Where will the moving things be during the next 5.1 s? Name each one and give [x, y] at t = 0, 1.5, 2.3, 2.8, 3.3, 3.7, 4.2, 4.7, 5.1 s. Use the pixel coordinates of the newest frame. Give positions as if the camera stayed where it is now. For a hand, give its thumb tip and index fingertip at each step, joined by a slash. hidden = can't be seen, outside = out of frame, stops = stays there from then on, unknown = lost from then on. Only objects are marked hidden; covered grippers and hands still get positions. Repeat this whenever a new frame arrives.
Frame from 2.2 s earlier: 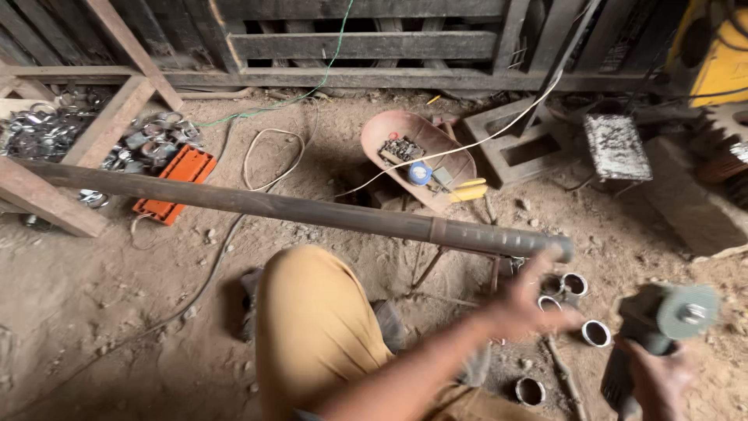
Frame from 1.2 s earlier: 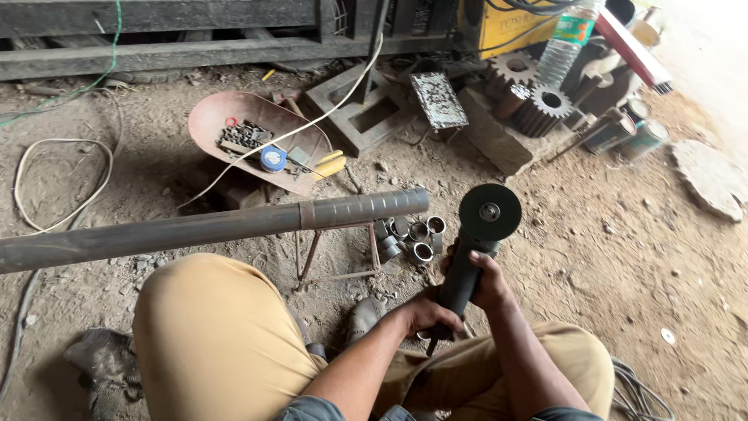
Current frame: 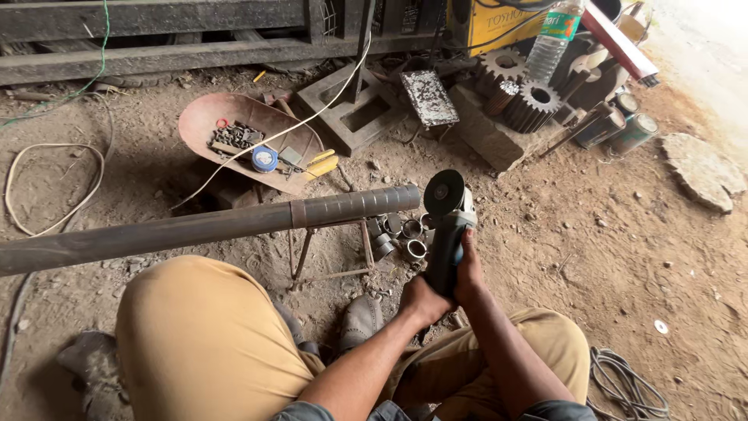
long metal pipe: [213, 226] [225, 219] [222, 219] [217, 218] [216, 218] [217, 216] stops
left hand: [454, 299]/[444, 285] [242, 235]/[245, 219] [243, 235]/[245, 216] [243, 234]/[244, 214] [243, 233]/[246, 215] [244, 236]/[247, 217] [256, 238]/[260, 208] stops
right hand: [472, 233]/[444, 239] [425, 252]/[435, 242] [426, 252]/[433, 244] [426, 255]/[432, 250] [427, 257]/[433, 249] [429, 251]/[434, 244] [431, 248]/[441, 239] [429, 249]/[437, 241] [426, 251]/[434, 244]

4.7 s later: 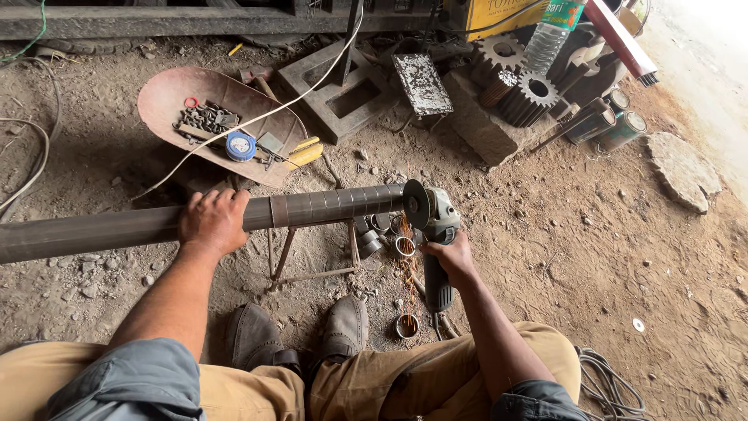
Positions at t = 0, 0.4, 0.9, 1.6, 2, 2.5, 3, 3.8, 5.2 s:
angle grinder: [438, 237] [436, 239] [436, 241] [443, 239] [442, 245] [438, 241] [438, 245] [436, 253] [437, 251]
left hand: [234, 230]/[239, 202] [236, 230]/[238, 204] [235, 230]/[237, 205] [237, 229]/[239, 205] [242, 238]/[244, 209] [244, 238]/[243, 204] [243, 237]/[245, 203] [245, 236]/[247, 203] [253, 241]/[248, 205]
right hand: [424, 248]/[432, 240] [421, 251]/[428, 243] [421, 253]/[428, 246] [428, 251]/[433, 242] [428, 255]/[434, 246] [425, 253]/[439, 242] [422, 256]/[430, 247] [422, 265]/[430, 257] [423, 262]/[431, 254]

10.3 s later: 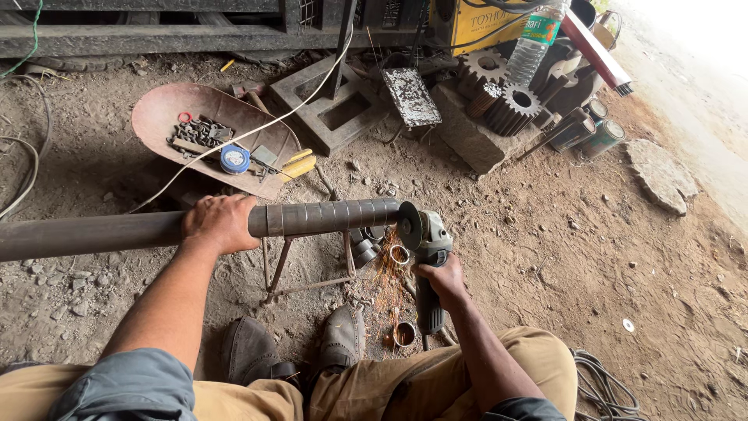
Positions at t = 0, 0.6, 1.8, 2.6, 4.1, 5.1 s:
long metal pipe: [210, 226] [206, 226] [199, 224] [194, 230] [182, 230] [188, 232]
left hand: [255, 247]/[248, 210] [256, 246]/[248, 208] [218, 237]/[221, 214] [232, 253]/[226, 207] [236, 248]/[231, 211] [235, 248]/[237, 214]

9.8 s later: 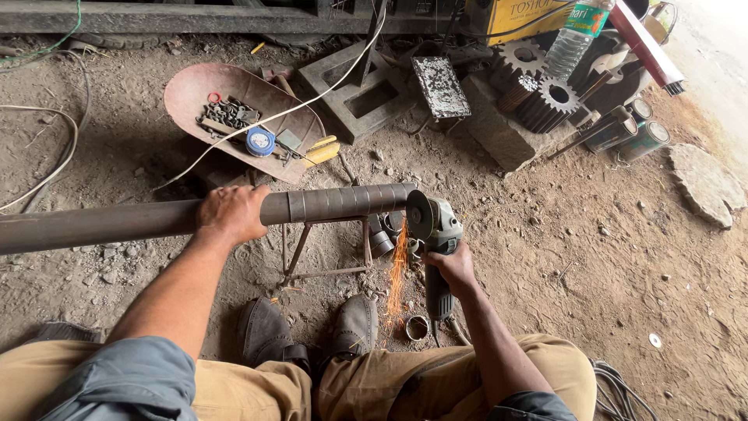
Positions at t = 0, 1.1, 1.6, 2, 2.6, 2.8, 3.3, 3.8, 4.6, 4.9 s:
left hand: [256, 226]/[260, 199] [263, 226]/[260, 197] [267, 231]/[263, 194] [269, 234]/[264, 203] [264, 227]/[260, 197] [264, 225]/[260, 197] [269, 230]/[265, 197] [260, 227]/[265, 198] [267, 231]/[268, 196] [261, 227]/[265, 197]

